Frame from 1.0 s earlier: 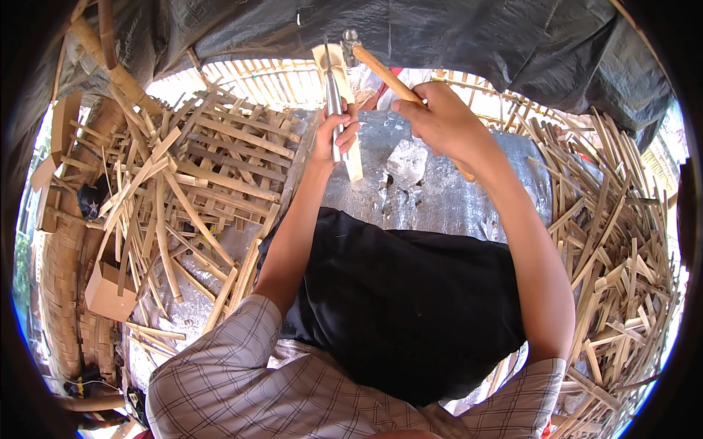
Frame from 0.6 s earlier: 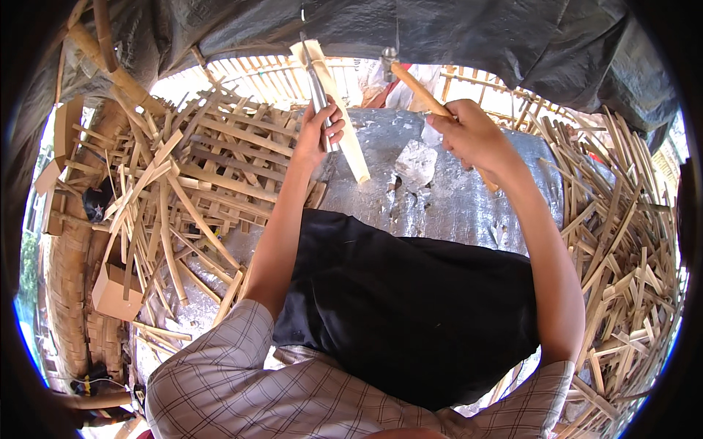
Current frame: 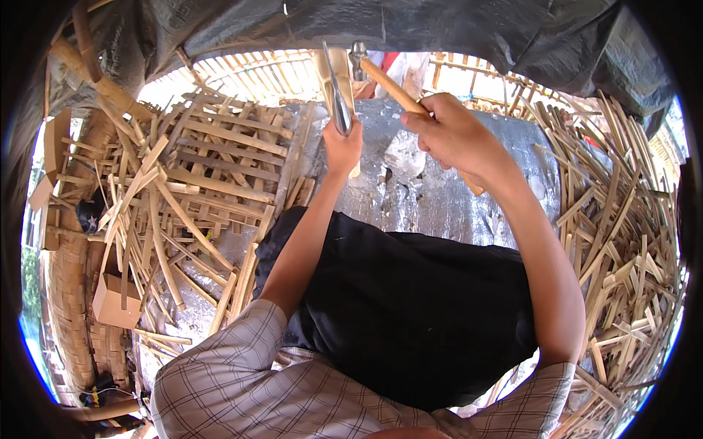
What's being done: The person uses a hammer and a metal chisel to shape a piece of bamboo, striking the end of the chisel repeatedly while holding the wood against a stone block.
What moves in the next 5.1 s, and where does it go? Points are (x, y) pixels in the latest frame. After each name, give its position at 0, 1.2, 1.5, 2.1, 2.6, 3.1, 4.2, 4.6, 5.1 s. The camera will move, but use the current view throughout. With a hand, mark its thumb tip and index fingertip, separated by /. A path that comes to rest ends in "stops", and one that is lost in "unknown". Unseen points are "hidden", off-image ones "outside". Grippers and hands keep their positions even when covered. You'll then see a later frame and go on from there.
wooden-handled hammer: (404, 99) (372, 97) (369, 71) (346, 79) (349, 66) (375, 53) (389, 52) (400, 42) (407, 17)
metal chisel knife: (337, 99) (295, 111) (309, 115) (298, 144) (302, 132) (314, 133) (316, 148) (319, 150) (325, 149)
pale bamboo piece: (343, 105) (317, 114) (330, 115) (322, 130) (321, 127) (324, 123) (321, 133) (325, 133) (330, 131)
left hand: (357, 119)/(356, 123) (322, 126)/(315, 131) (332, 141)/(323, 143) (321, 173)/(314, 172) (309, 145)/(312, 159) (332, 150)/(327, 166) (341, 165)/(334, 179) (343, 172)/(337, 185) (344, 167)/(337, 180)
right hand: (406, 116)/(426, 135) (380, 116)/(399, 126) (374, 95)/(395, 106) (355, 98)/(374, 103) (351, 86)/(373, 94) (374, 79)/(393, 101) (392, 65)/(416, 83) (404, 55)/(424, 74) (405, 57)/(418, 70)

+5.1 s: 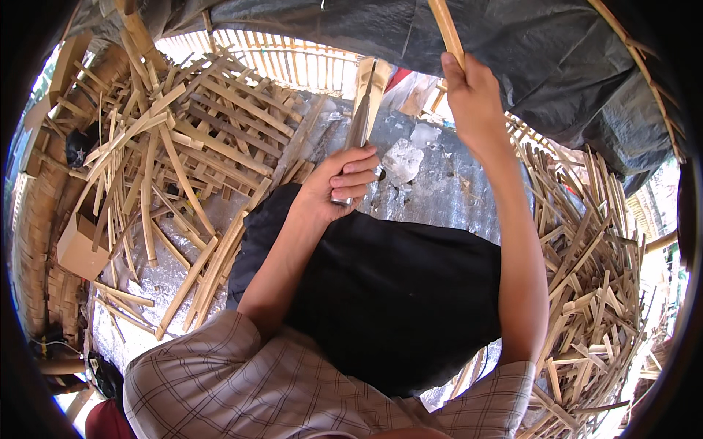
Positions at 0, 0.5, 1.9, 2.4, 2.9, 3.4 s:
wooden-handled hammer: (453, 46) (459, 48) (398, 200) (394, 217) (389, 207) (410, 240)
metal chisel knife: (358, 127) (346, 112) (321, 104) (324, 92) (351, 85) (379, 89)
pale bamboo piece: (367, 114) (356, 103) (331, 100) (340, 91) (357, 95) (382, 93)
left hand: (370, 147)/(362, 156) (359, 133)/(350, 144) (334, 119)/(323, 128) (335, 105)/(323, 113) (360, 93)/(347, 101) (392, 100)/(384, 104)
right hand: (443, 74)/(446, 87) (460, 72)/(461, 93) (400, 206)/(421, 209) (408, 218)/(410, 219) (402, 216)/(402, 214) (423, 251)/(424, 245)

